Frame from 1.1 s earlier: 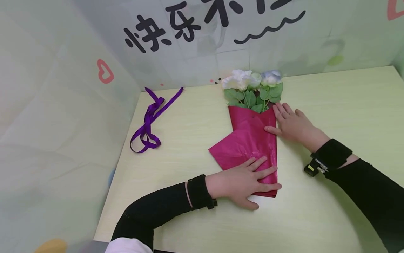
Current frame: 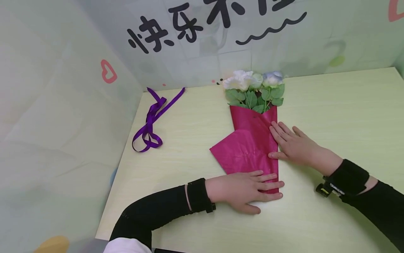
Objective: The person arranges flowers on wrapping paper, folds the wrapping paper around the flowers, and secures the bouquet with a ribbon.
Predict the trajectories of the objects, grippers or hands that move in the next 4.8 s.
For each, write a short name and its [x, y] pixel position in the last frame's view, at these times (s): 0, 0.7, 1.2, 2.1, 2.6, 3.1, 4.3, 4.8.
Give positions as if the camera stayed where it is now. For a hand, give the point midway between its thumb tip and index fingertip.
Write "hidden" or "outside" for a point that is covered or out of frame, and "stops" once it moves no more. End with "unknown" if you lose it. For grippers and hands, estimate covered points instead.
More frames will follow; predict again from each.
left hand: [265, 200] [245, 155] [246, 162] [242, 154] [234, 138] [229, 139] [207, 127] [164, 106]
right hand: [265, 142] [262, 146] [257, 163] [259, 158] [272, 136] [272, 139] [270, 140] [278, 136]

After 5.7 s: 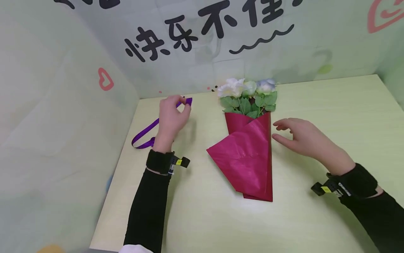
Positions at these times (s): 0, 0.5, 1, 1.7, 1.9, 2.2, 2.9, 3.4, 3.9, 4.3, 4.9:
purple ribbon: [155, 123] [204, 136] [252, 134] [258, 124] [273, 114] [272, 125] [246, 136] [256, 126] [249, 114] [255, 126] [255, 150]
left hand: [187, 106] [240, 130] [242, 134] [207, 133] [197, 123] [199, 122] [224, 131] [203, 122] [177, 114] [237, 122] [211, 154]
right hand: [269, 132] [242, 126] [263, 138] [317, 115] unknown

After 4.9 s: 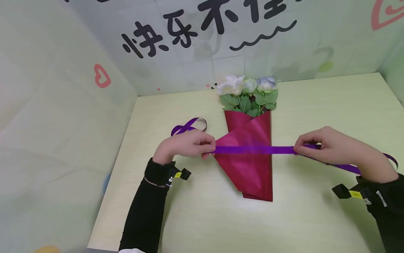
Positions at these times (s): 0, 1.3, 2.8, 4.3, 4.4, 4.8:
purple ribbon: [255, 150] [262, 201] stops
left hand: [210, 153] [205, 162] [228, 158] [231, 154] [231, 155] [225, 169]
right hand: [289, 155] [287, 160] [262, 140] [248, 140] stops

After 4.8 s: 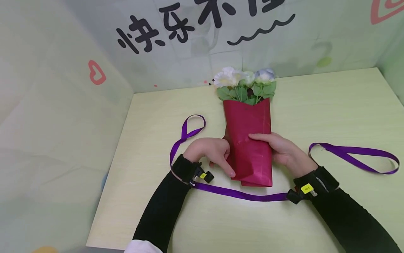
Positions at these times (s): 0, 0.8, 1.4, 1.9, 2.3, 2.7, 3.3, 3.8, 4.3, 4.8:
purple ribbon: [260, 198] [260, 198] [260, 198] [260, 198] [260, 198] [260, 198] [260, 198] [260, 198] [260, 198] [270, 187]
left hand: [224, 166] [221, 162] [231, 167] [228, 159] [236, 144] [237, 140] [236, 135] [231, 130] [235, 133] [234, 133]
right hand: [245, 136] [242, 140] [243, 146] [243, 146] [241, 148] [241, 146] [243, 152] [244, 154] [250, 158] [264, 176]

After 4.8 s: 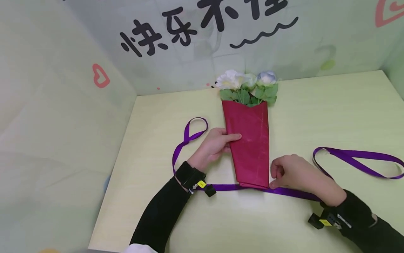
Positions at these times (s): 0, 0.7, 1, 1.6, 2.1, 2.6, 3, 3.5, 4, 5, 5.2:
flower bouquet in red wrapping paper: [248, 131] [249, 133] [253, 132] [256, 135] stops
purple ribbon: [273, 190] [275, 146] stops
left hand: [236, 136] [240, 142] [234, 147] [213, 158] [207, 147] [204, 123] [194, 115] [193, 118] [199, 109] [206, 109] [213, 112]
right hand: [266, 180] [266, 139] [271, 140] [279, 146] [283, 145] [294, 136] [293, 137] [293, 129] [300, 119] [293, 121] [292, 122]

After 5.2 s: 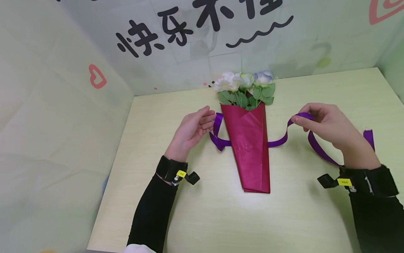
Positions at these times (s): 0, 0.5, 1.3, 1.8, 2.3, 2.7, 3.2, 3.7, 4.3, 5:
purple ribbon: [273, 143] [273, 144] [272, 139] [263, 106] [266, 116] [259, 124] [252, 122] [255, 120] stops
left hand: [209, 112] [216, 123] [221, 105] [253, 114] [258, 130] [251, 124] [246, 122] [249, 113] [246, 123] [237, 117]
right hand: [288, 121] [288, 121] [283, 113] [263, 109] [274, 104] [257, 110] [251, 121] [255, 121] [256, 115] [256, 117]

